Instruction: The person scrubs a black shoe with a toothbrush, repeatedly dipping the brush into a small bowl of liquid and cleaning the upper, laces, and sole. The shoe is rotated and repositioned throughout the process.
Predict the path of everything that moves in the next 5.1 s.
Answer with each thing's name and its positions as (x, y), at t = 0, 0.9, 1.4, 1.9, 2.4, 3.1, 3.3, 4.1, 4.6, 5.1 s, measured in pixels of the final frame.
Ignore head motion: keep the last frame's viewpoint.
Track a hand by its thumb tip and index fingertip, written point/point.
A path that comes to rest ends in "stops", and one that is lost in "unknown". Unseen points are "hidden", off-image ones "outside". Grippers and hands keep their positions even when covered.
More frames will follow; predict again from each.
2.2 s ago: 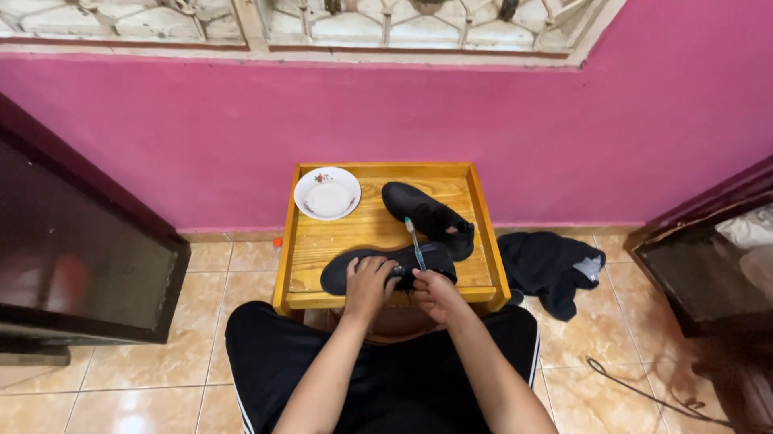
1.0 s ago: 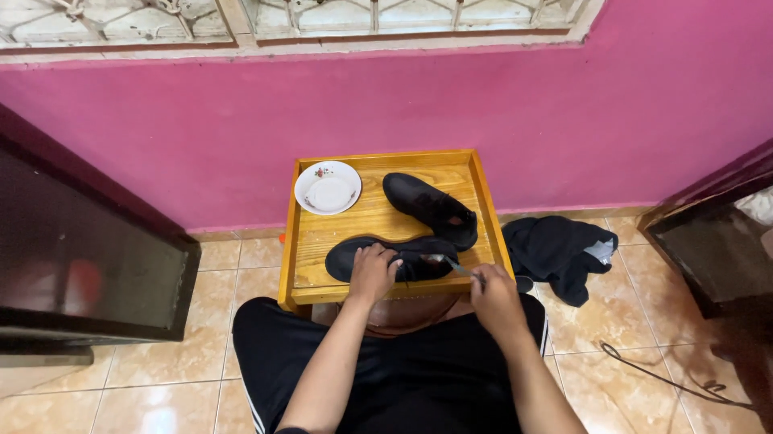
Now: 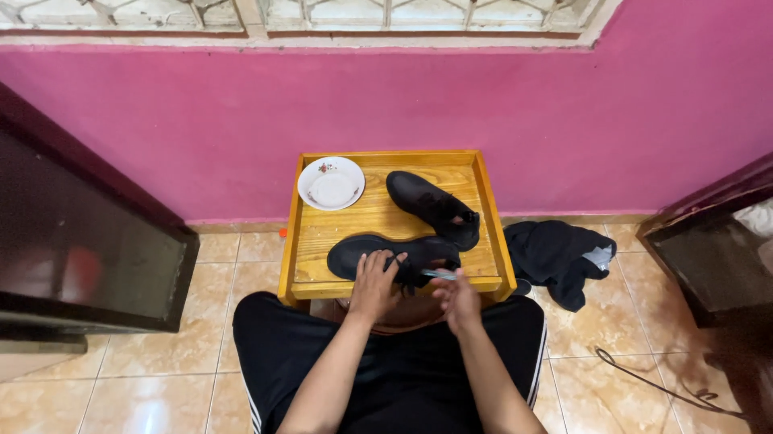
teal toothbrush: (438, 275) (436, 270) (447, 248) (455, 249) (441, 251) (459, 243) (459, 246) (452, 246) (466, 244) hidden
left hand: (397, 293)/(404, 254) (399, 269)/(401, 257) (393, 254)/(396, 243) (394, 257)/(397, 246) (403, 255)/(405, 245) (405, 259)/(405, 247) (404, 259)/(404, 247) (405, 258)/(402, 247) (413, 272)/(405, 250) (401, 273)/(395, 249)
right hand: (460, 269)/(439, 269) (444, 264)/(423, 265) (479, 239)/(451, 238) (489, 238)/(459, 237) (463, 235)/(433, 244) (507, 227)/(473, 229) (509, 229)/(473, 231) (479, 231)/(444, 238) (505, 223)/(469, 235) (456, 245)/(426, 263)

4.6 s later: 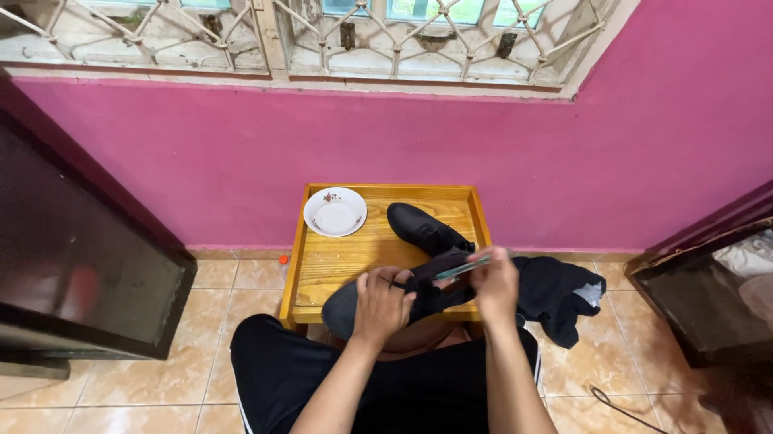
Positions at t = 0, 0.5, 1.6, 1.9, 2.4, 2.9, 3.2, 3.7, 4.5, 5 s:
black lace-up shoe: (401, 293) (393, 289) (388, 296) (391, 298) (386, 300) (384, 298) (387, 298) (386, 299) (382, 295) (381, 290)
teal toothbrush: (464, 268) hidden (459, 283) (484, 270) (466, 263) (465, 270) (477, 266) (453, 281) (450, 279) (445, 275)
left hand: (414, 293)/(407, 272) (404, 292)/(397, 271) (408, 290)/(396, 272) (410, 291)/(400, 272) (400, 285)/(387, 289) (395, 285)/(385, 291) (395, 288)/(388, 285) (396, 294)/(390, 278) (396, 295)/(390, 280) (392, 290)/(389, 276)
right hand: (499, 248)/(466, 259) (455, 267)/(427, 284) (477, 273)/(464, 278) (517, 244)/(499, 267) (477, 263)/(478, 257) (482, 278)/(473, 273) (507, 265)/(506, 260) (470, 277)/(471, 277) (475, 275)/(469, 274) (461, 272)/(453, 267)

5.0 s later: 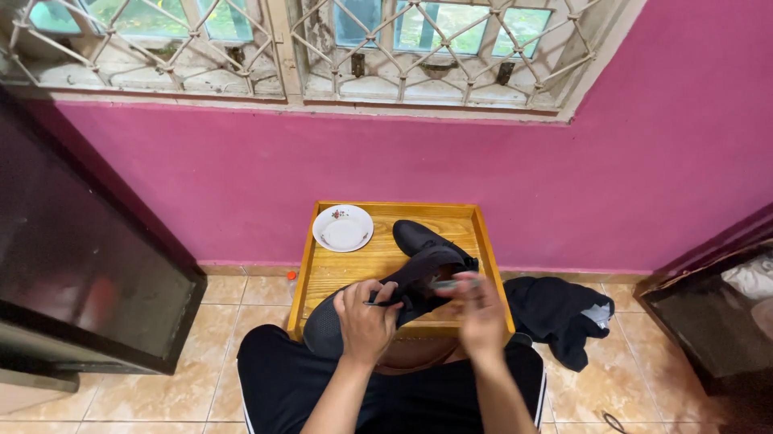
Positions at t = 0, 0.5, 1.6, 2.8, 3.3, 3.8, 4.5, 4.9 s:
black lace-up shoe: (385, 299) (388, 298) (389, 308) (389, 305) (362, 307) (369, 308) (376, 305) (377, 309)
teal toothbrush: (447, 285) (445, 285) (444, 294) (488, 267) (439, 295) (417, 283) (407, 286) (398, 329)
left hand: (396, 299)/(393, 285) (403, 302)/(397, 286) (410, 311)/(403, 292) (360, 282)/(364, 291) (347, 280)/(346, 289) (361, 289)/(361, 294) (372, 278)/(364, 290) (353, 286)/(361, 289)
right hand: (462, 281)/(454, 277) (471, 276)/(458, 277) (469, 286)/(452, 285) (481, 308)/(480, 296) (445, 316)/(438, 328) (438, 304)/(436, 306) (427, 298)/(424, 305) (435, 331)/(405, 325)

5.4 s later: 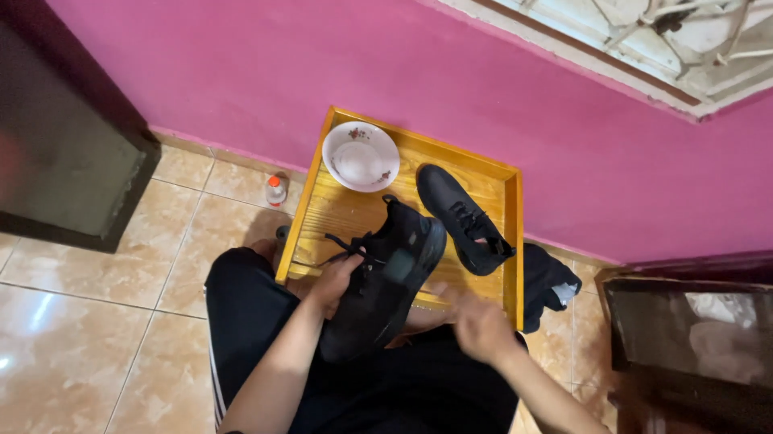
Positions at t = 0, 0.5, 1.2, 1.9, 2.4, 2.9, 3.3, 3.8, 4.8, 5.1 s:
black lace-up shoe: (382, 285) (386, 286) (383, 286) (382, 282) (381, 286) (380, 289) (380, 298) (385, 299) (387, 299) (392, 297)
teal toothbrush: (422, 282) (433, 268) (416, 302) (411, 296) (403, 309) (406, 310) (442, 285) (446, 290) (438, 302) (433, 313)
left hand: (360, 253)/(369, 250) (368, 240)/(371, 252) (359, 246)/(364, 242) (357, 238)/(356, 247) (360, 236)/(354, 245) (355, 251)/(359, 250) (350, 254)/(350, 249) (355, 257)/(355, 250) (355, 264)/(355, 257) (361, 264)/(362, 261)
right hand: (460, 312)/(444, 291) (460, 289)/(451, 291) (450, 318)/(444, 328) (446, 307)/(434, 308) (431, 316)/(417, 315) (433, 326)/(420, 311) (461, 304)/(453, 290) (468, 308)/(461, 294) (460, 320)/(449, 305) (456, 329)/(441, 318)

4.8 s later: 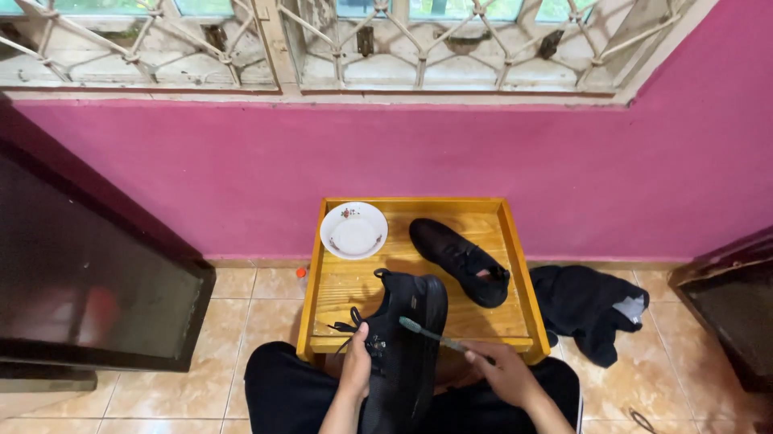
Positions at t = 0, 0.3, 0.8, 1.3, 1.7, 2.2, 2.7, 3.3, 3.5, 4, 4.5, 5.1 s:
black lace-up shoe: (403, 352) (409, 349) (410, 345) (413, 345) (406, 348) (382, 356) (365, 343) (369, 350) (365, 348) (364, 350) (373, 345) (377, 349)
teal toothbrush: (443, 341) (439, 353) (437, 366) (435, 360) (462, 317) (438, 248) (385, 241) (383, 243) (387, 239) (382, 242) (411, 345) (429, 324)
left hand: (362, 324)/(367, 319) (369, 324)/(375, 321) (371, 316)/(377, 314) (382, 311)/(386, 305) (374, 309)/(376, 304) (338, 329)/(350, 326) (320, 329)/(335, 329) (324, 329)/(339, 331) (319, 328)/(336, 331) (320, 326)/(335, 328) (338, 311)/(349, 319) (344, 313)/(348, 319)
right hand: (467, 353)/(456, 342) (464, 363)/(449, 357) (464, 370)/(451, 378) (465, 363)/(451, 374) (487, 335)/(481, 321) (457, 269)/(449, 270) (399, 250)/(398, 248) (398, 252)/(396, 256) (400, 250)/(398, 249) (400, 255)/(388, 259) (450, 363)/(421, 345) (468, 341)/(443, 324)

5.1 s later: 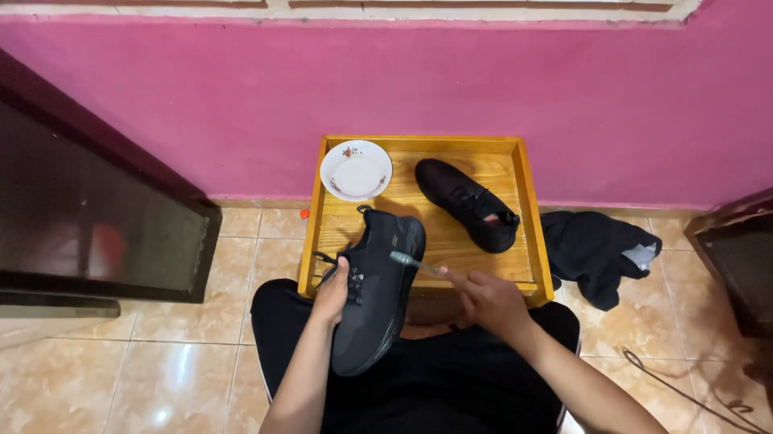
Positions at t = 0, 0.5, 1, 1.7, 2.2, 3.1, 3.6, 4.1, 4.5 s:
black lace-up shoe: (376, 291) (404, 289) (405, 292) (407, 290) (408, 284) (407, 283) (407, 281) (413, 261) (413, 258)
teal toothbrush: (429, 269) (424, 322) (422, 326) (435, 297) (427, 325) (447, 274) (437, 288) (433, 278) (470, 247)
left hand: (341, 256)/(348, 261) (371, 252)/(377, 254) (373, 253)/(380, 257) (376, 250)/(384, 254) (378, 242)/(385, 247) (375, 243)/(383, 247) (370, 246)/(382, 256) (372, 227)/(379, 237) (388, 233)/(386, 233)
right hand: (467, 286)/(442, 269) (463, 328)/(439, 319) (459, 333)/(434, 326) (481, 312)/(458, 314) (464, 327)/(439, 321) (482, 291)/(467, 277) (475, 308)/(461, 301) (485, 290)/(457, 288) (493, 283)/(470, 262)

